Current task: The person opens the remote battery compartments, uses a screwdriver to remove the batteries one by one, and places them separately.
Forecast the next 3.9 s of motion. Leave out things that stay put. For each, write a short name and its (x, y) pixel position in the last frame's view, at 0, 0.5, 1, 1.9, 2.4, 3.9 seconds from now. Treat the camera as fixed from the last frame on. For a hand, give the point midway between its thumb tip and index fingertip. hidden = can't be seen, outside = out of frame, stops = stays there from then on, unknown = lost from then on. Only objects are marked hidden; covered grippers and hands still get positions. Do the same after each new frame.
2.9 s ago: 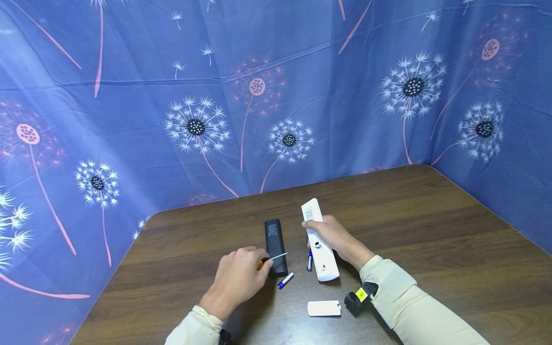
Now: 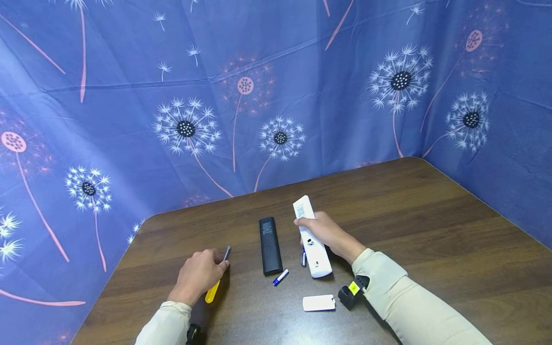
white remote control: (312, 238) (312, 237) (313, 231) (314, 225) (311, 227) (314, 232)
left hand: (228, 267) (226, 260) (240, 265) (259, 263) (265, 260) (263, 243)
right hand: (302, 224) (302, 224) (308, 217) (311, 213) (311, 215) (317, 220)

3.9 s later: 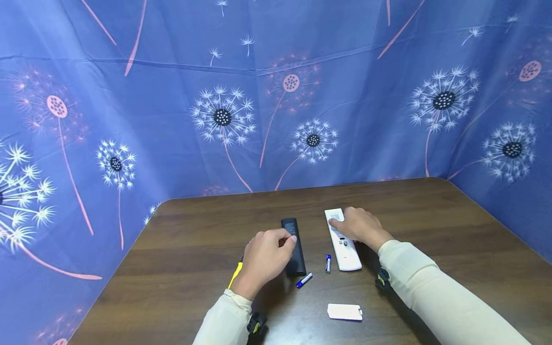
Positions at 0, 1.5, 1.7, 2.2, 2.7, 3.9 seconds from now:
left hand: (299, 245) (291, 244) (288, 244) (285, 245) (284, 244) (285, 240)
right hand: (345, 227) (310, 231) (303, 235) (296, 236) (295, 234) (289, 233)

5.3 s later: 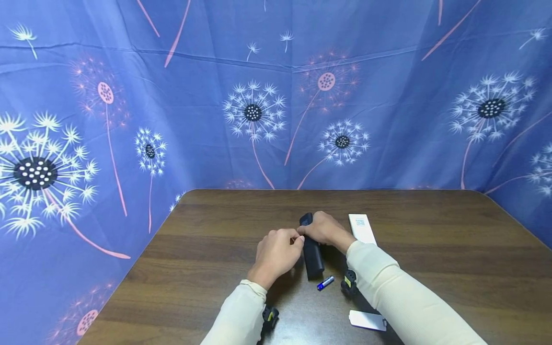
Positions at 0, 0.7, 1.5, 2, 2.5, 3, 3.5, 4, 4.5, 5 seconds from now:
black remote control: (311, 245) (320, 243) (328, 243) (331, 241) stops
black battery cover: (314, 263) (322, 261) (329, 262) (331, 261) (333, 261) stops
right hand: (311, 234) (319, 229) (326, 229) (330, 220) (331, 220) (331, 216) stops

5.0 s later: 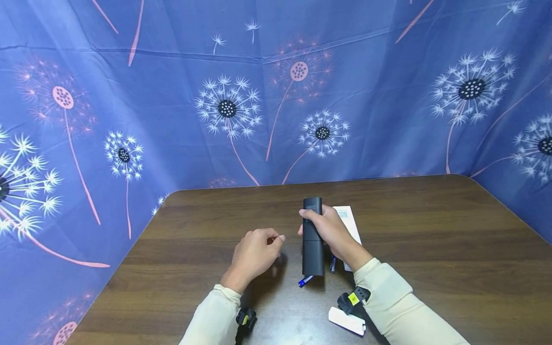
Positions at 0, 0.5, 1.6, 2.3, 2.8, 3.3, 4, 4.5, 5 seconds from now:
left hand: (289, 241) (304, 245) (317, 239) (321, 235) (322, 236) (324, 239) stops

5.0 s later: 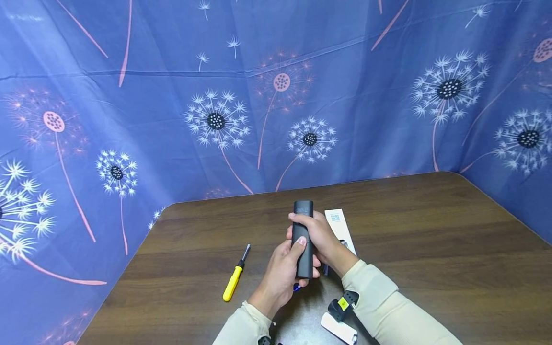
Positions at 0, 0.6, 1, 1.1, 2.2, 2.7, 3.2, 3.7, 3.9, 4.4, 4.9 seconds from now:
left hand: (314, 242) (315, 243) (315, 244) (316, 245) (317, 242) (319, 244) (319, 245) (321, 250) (322, 254) (322, 258) (321, 261)

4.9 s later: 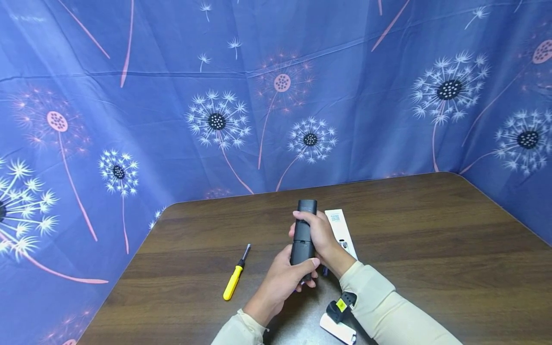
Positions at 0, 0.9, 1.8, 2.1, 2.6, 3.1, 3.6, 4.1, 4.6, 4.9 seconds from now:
left hand: (321, 260) (316, 259) (312, 259) (309, 254) (309, 255) (308, 254) (309, 257) (307, 258) (306, 261) (306, 263)

